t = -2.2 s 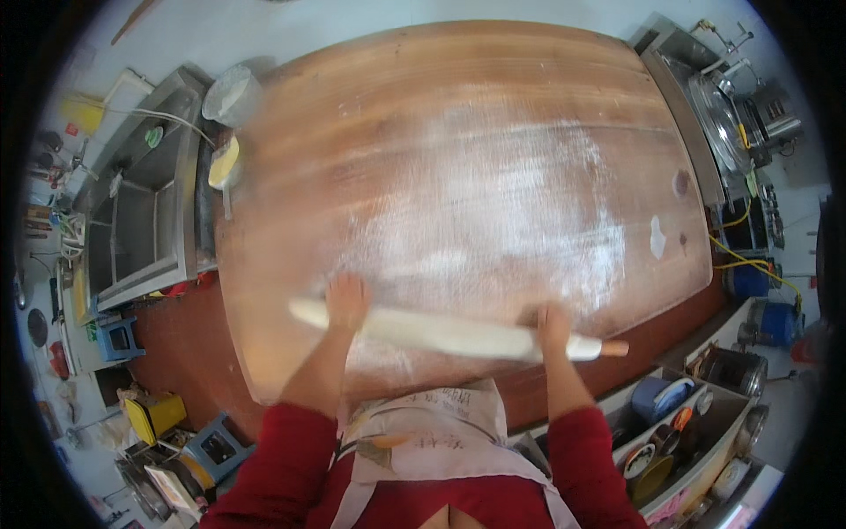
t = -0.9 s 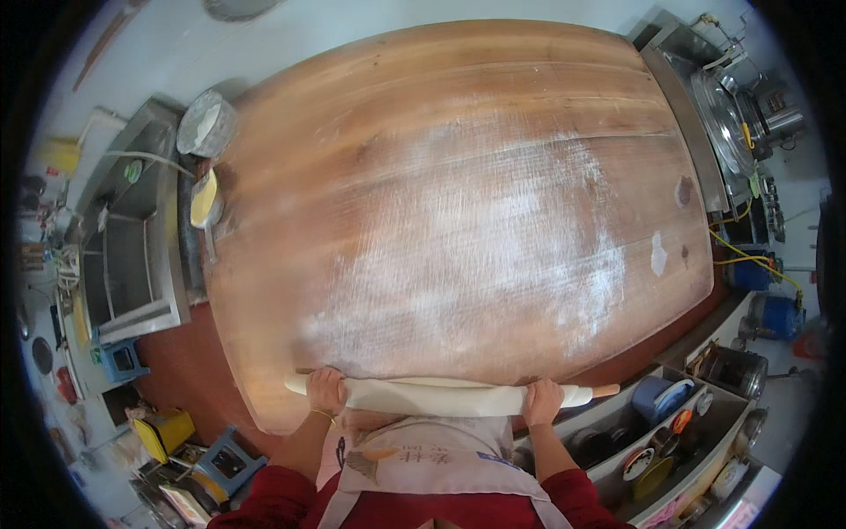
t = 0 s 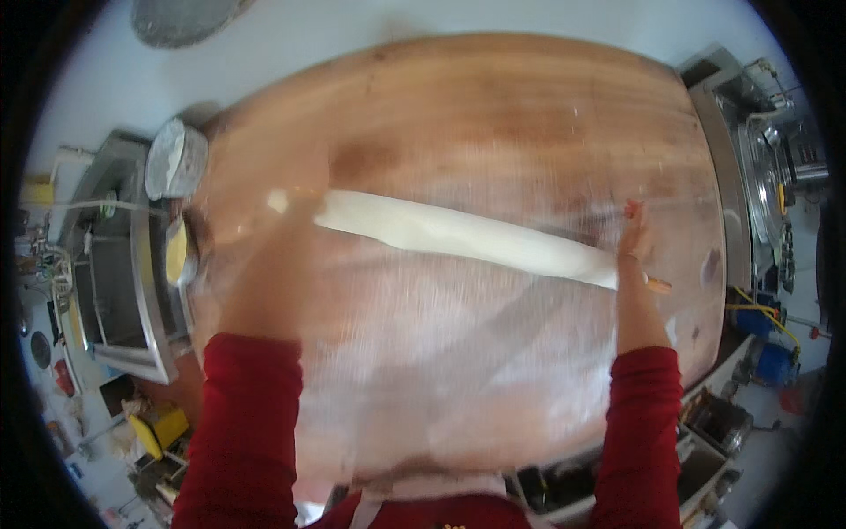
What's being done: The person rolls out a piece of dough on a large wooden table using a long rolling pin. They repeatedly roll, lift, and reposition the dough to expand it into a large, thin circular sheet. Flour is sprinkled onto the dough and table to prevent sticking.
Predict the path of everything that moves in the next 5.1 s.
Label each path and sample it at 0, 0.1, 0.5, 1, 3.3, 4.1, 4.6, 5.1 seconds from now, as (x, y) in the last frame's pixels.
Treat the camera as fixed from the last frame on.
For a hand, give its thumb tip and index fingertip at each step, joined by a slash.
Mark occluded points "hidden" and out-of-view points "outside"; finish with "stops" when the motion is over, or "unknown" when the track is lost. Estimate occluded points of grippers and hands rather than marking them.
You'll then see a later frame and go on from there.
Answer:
large pale dough sheet: (456, 234) (455, 177) (424, 381) (432, 381) (442, 280) (435, 267) (419, 246) (408, 284)
long wooden rolling pin: (472, 238) (461, 193) (429, 399) (439, 389) (518, 372) (523, 351) (490, 302) (439, 331)
left hand: (327, 165)/(327, 167) (330, 144)/(325, 145) (309, 354)/(305, 353) (313, 345)/(309, 328) (437, 414)/(436, 400) (508, 364)/(485, 342) (481, 342)/(450, 321) (411, 368)/(390, 349)
right hand: (633, 215)/(622, 214) (624, 190)/(619, 195) (552, 402)/(553, 404) (545, 386)/(553, 371) (563, 347)/(564, 342) (506, 368)/(496, 335) (519, 309)/(502, 286) (516, 322)/(509, 292)

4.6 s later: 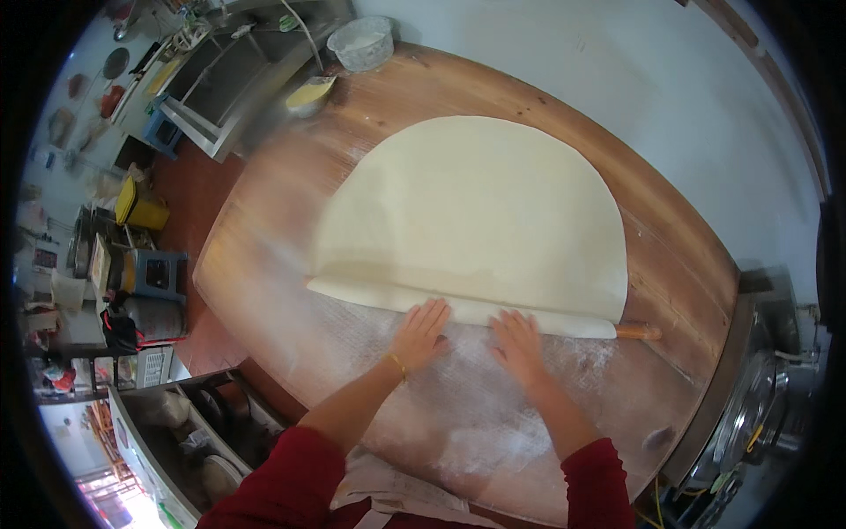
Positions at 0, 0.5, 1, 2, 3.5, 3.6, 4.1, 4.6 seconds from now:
large pale dough sheet: (472, 231) (440, 253) (378, 336) (454, 240) (457, 252) (407, 311) (347, 363) (409, 294)
long wooden rolling pin: (482, 313) (428, 306) (380, 370) (461, 244) (462, 257) (413, 316) (351, 378) (418, 302)
left hand: (451, 337)/(446, 299) (384, 315)/(384, 289) (342, 343)/(346, 329) (402, 196)/(395, 196) (396, 195)/(391, 195) (353, 248)/(349, 248) (316, 328)/(320, 317) (371, 233)/(371, 230)
right hand: (497, 339)/(500, 310) (485, 351)/(500, 323) (442, 392)/(450, 383) (519, 269)/(521, 284) (529, 296)/(528, 312) (481, 353)/(480, 367) (383, 405)/(396, 398) (474, 313)/(477, 318)

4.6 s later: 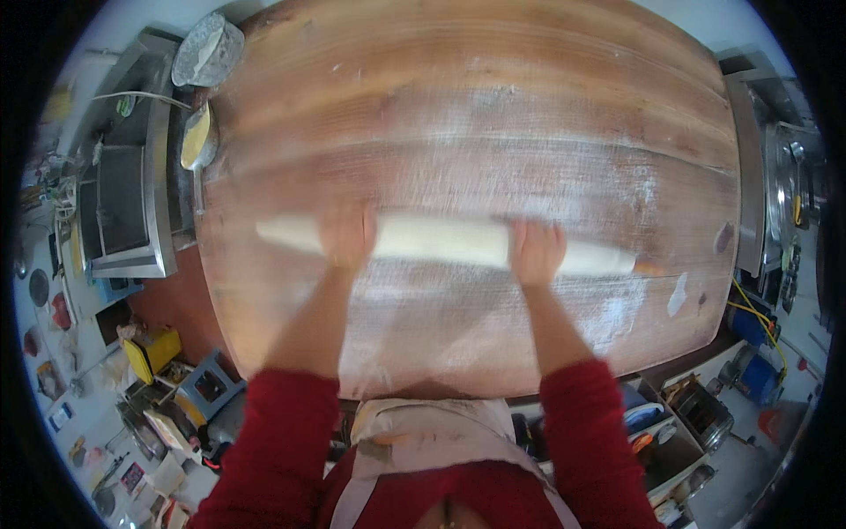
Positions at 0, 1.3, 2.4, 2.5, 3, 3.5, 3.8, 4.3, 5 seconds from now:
large pale dough sheet: (446, 239) (444, 284) (421, 352) (422, 336) (457, 162) (501, 48) (504, 74) (502, 35) (459, 154)
long wooden rolling pin: (459, 241) (460, 278) (438, 338) (440, 335) (468, 165) (511, 48) (511, 78) (517, 45) (445, 278)
left hand: (367, 208)/(363, 205) (366, 258)/(364, 242) (339, 304)/(337, 294) (345, 307)/(345, 294) (330, 103)/(328, 97) outside (397, 60)/(397, 36) outside (348, 249)/(350, 226)
right hand: (518, 217)/(520, 217) (526, 285)/(533, 265) (537, 343)/(540, 334) (529, 343)/(537, 330) (619, 160)/(614, 157) (617, 61)/(628, 62) (606, 136)/(621, 117) (616, 54)/(630, 53) (550, 327)/(569, 308)

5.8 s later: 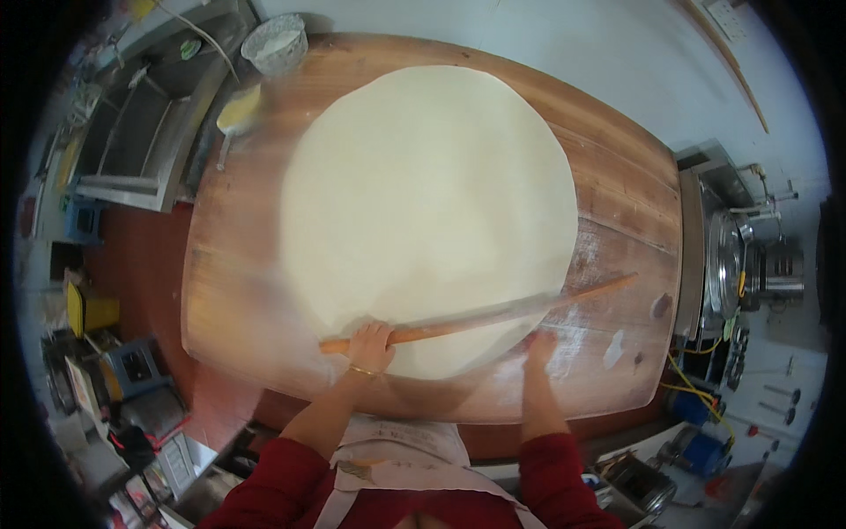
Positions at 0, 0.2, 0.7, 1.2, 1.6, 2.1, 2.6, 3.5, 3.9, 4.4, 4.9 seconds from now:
large pale dough sheet: (430, 218) (430, 218) (425, 209) (425, 202) (398, 175) (381, 239) (381, 323) (419, 185) (371, 365) (392, 269) (427, 186)
long wooden rolling pin: (478, 317) (486, 320) (487, 332) (491, 319) (430, 225) (396, 291) (391, 353) (424, 193) (379, 370) (399, 279) (429, 199)
left hand: (387, 348)/(388, 334) (389, 372)/(385, 356) (486, 351)/(474, 326) (467, 322)/(454, 298) (416, 226)/(391, 202) (358, 313)/(351, 285) (362, 340)/(354, 330) (319, 167)/(313, 172) (298, 319)/(297, 317) (388, 278)/(394, 262) (326, 153)/(320, 156)
right hand: (534, 332)/(538, 331) (498, 329)/(494, 331) (486, 348)/(483, 322) (467, 312)/(462, 281) (470, 236)/(461, 207) (443, 301)/(445, 268) (441, 345)/(445, 335) (528, 210)/(531, 222) (481, 371)/(488, 365) (399, 282)/(405, 269) (538, 223)/(543, 228)

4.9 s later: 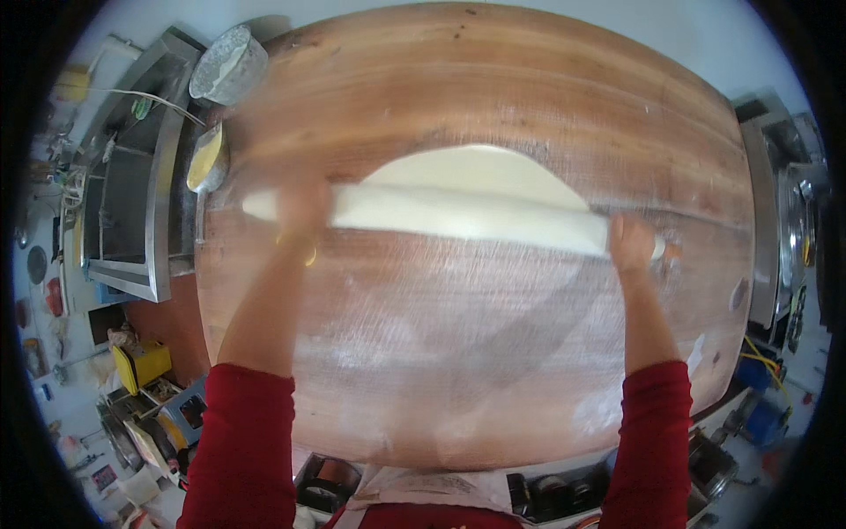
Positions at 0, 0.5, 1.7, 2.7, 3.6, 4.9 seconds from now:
large pale dough sheet: (465, 202) (440, 405) (446, 300) (451, 280) (436, 386) (517, 179)
long wooden rolling pin: (471, 217) (440, 428) (448, 327) (460, 281) (439, 400) (522, 212)
left hand: (327, 183)/(321, 187) (337, 378)/(336, 370) (357, 285)/(348, 281) (364, 220)/(360, 215) (340, 368)/(339, 359) (402, 133)/(395, 131)
right hand: (608, 222)/(614, 226) (559, 411)/(558, 407) (536, 321)/(553, 313) (556, 256)/(558, 254) (525, 418)/(533, 408) (605, 281)/(618, 261)

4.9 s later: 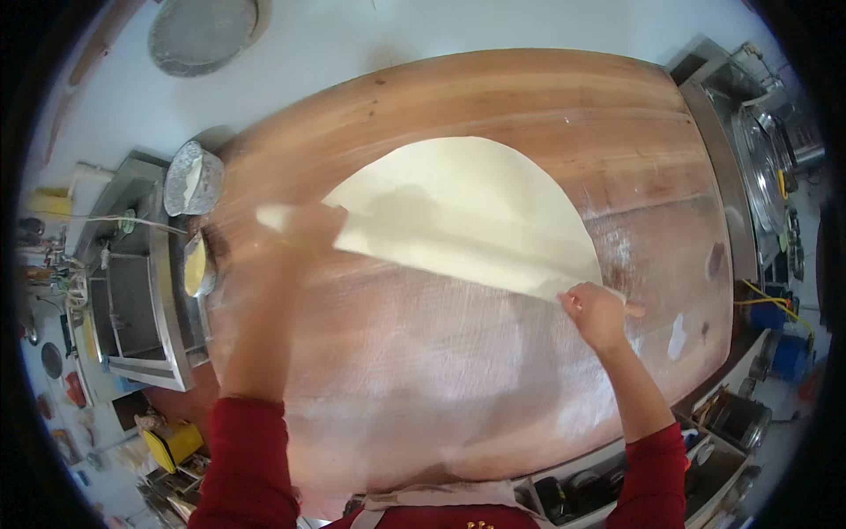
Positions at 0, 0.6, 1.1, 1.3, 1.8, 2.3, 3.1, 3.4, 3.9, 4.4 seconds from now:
large pale dough sheet: (456, 218) (410, 332) (404, 353) (404, 353) (405, 350) (395, 342) (351, 248) (439, 418) (441, 368) (423, 237)
long wooden rolling pin: (456, 259) (397, 460) (457, 445) (484, 439) (498, 447) (483, 437) (369, 296) (454, 458) (440, 376) (419, 238)
left hand: (335, 214)/(331, 212) (328, 442)/(328, 429) (376, 475)/(374, 469) (409, 482)/(405, 475) (483, 461)/(466, 446) (455, 424)/(432, 410) (374, 322)/(344, 301) (433, 465)/(422, 449) (428, 374)/(423, 364) (358, 227)/(357, 229)
right hand: (553, 297)/(565, 274) (507, 483)/(514, 471) (564, 413)/(572, 407) (540, 423)/(537, 417) (492, 456)/(481, 434) (460, 410)/(450, 389) (440, 283)/(427, 244) (503, 455)/(510, 431) (478, 368)/(481, 362) (498, 203)/(502, 205)

